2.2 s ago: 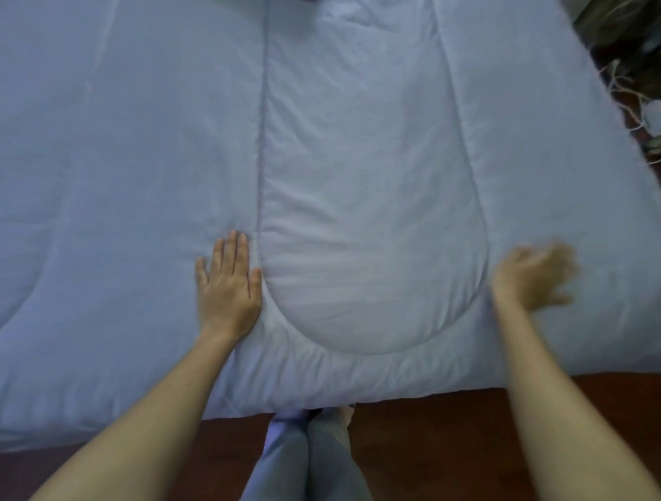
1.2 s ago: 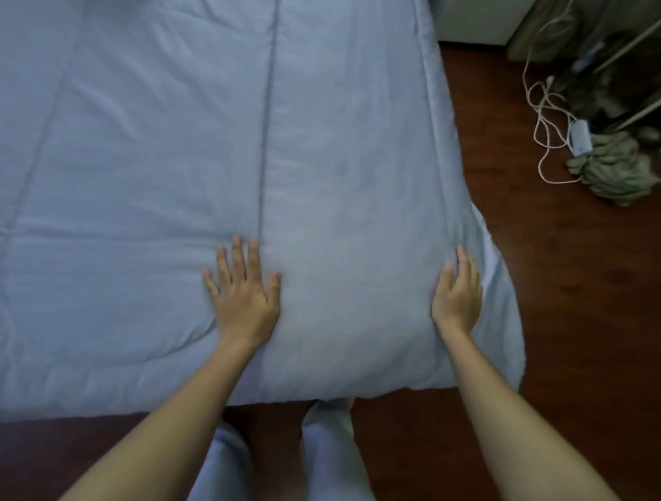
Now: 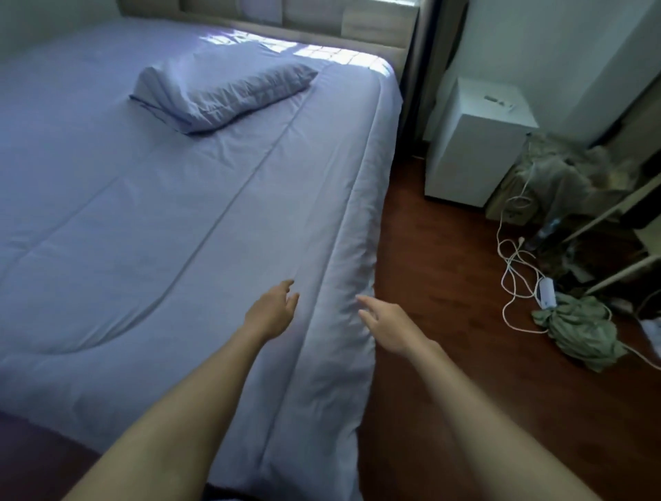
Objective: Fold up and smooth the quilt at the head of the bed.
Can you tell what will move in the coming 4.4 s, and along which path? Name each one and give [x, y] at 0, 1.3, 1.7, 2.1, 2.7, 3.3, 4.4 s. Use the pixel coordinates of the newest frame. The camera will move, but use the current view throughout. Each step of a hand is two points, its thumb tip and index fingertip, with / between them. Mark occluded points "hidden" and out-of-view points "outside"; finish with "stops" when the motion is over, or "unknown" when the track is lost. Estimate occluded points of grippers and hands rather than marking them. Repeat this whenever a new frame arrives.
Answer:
left hand: [295, 294]/[291, 280] [261, 314]/[235, 329] [288, 248]/[271, 259] [348, 187]/[331, 183] [345, 255]/[315, 250] [330, 138]/[315, 145] [332, 115]/[318, 122]
right hand: [359, 313]/[358, 297] [292, 223]/[277, 213] [315, 192]/[299, 188] [360, 130]/[359, 124] [352, 194]/[336, 191] [360, 90]/[358, 89] [336, 102]/[325, 102]

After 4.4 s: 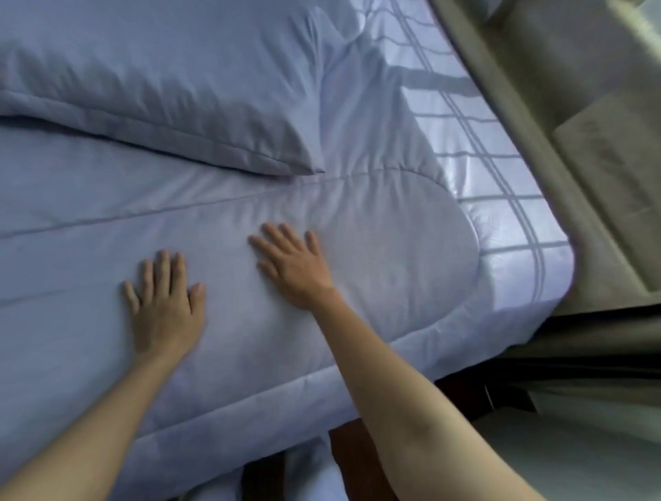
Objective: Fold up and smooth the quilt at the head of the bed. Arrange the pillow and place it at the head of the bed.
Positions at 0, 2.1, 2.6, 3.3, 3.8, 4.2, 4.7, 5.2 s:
lavender pillow: [176, 74] [364, 238] [269, 238] [228, 294] [208, 291] [208, 291] [220, 282] [212, 286]
left hand: [198, 287]/[174, 263] [209, 228]/[166, 223] [78, 260]/[91, 271] [159, 313]/[136, 283] [106, 330]/[58, 296] [39, 300]/outside [27, 190]/[11, 183] outside
right hand: [261, 264]/[253, 239] [540, 270]/[534, 269] [457, 199]/[460, 203] [305, 239]/[320, 197] [231, 264]/[218, 224] [317, 159]/[336, 136] [252, 127]/[257, 118] [400, 218]/[414, 236]

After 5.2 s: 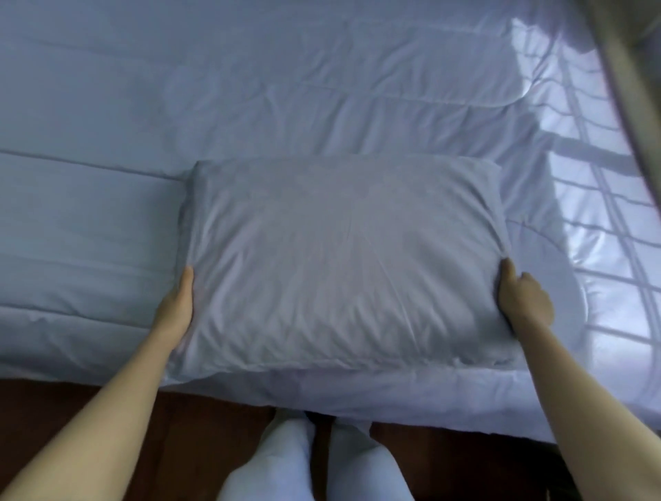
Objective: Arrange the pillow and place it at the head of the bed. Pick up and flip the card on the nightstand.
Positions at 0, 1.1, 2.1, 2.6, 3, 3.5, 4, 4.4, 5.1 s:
lavender pillow: [346, 263] [361, 272] [503, 206] outside outside outside outside outside outside
left hand: [190, 264]/[188, 285] [234, 297]/[194, 284] [349, 200]/[336, 207] outside unknown
right hand: [513, 263]/[520, 286] [508, 277]/[508, 261] outside unknown

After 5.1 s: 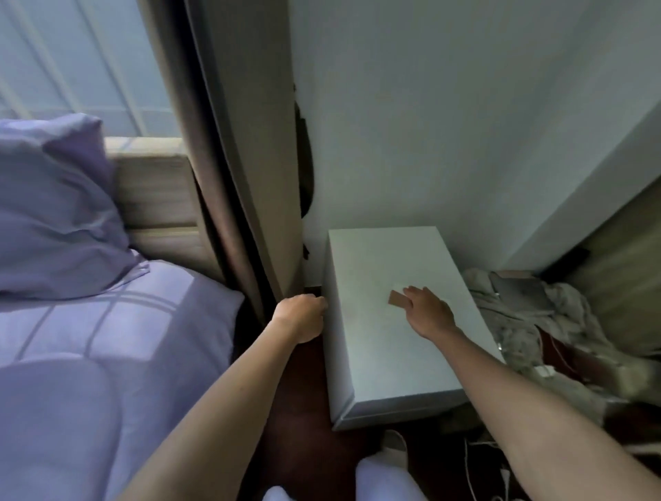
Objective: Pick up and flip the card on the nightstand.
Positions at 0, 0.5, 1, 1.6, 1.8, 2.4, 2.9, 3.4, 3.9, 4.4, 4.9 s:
white stand-up card with cartoon girl: [404, 301] [404, 301] [415, 312] [390, 260] [380, 209] [384, 108] [385, 90] [412, 115] [423, 143] [413, 147] [403, 250]
left hand: [321, 314]/[328, 304] [427, 334]/[409, 326] [440, 317]/[421, 324] [388, 236]/[387, 227] [386, 150]/[377, 144] [371, 115]/[360, 98] [371, 103]/[364, 82] [410, 135]/[405, 125] [401, 123]/[383, 106] [401, 140]/[397, 121] [388, 254]/[386, 235]
right hand: [413, 299]/[407, 289] [443, 301]/[439, 291] [437, 306]/[434, 304] [410, 234]/[402, 211] [412, 175]/[405, 176] [406, 127]/[425, 86] [404, 136]/[408, 90] [434, 79]/[432, 83] [467, 93]/[459, 92] [465, 109]/[449, 116] [433, 232]/[430, 213]

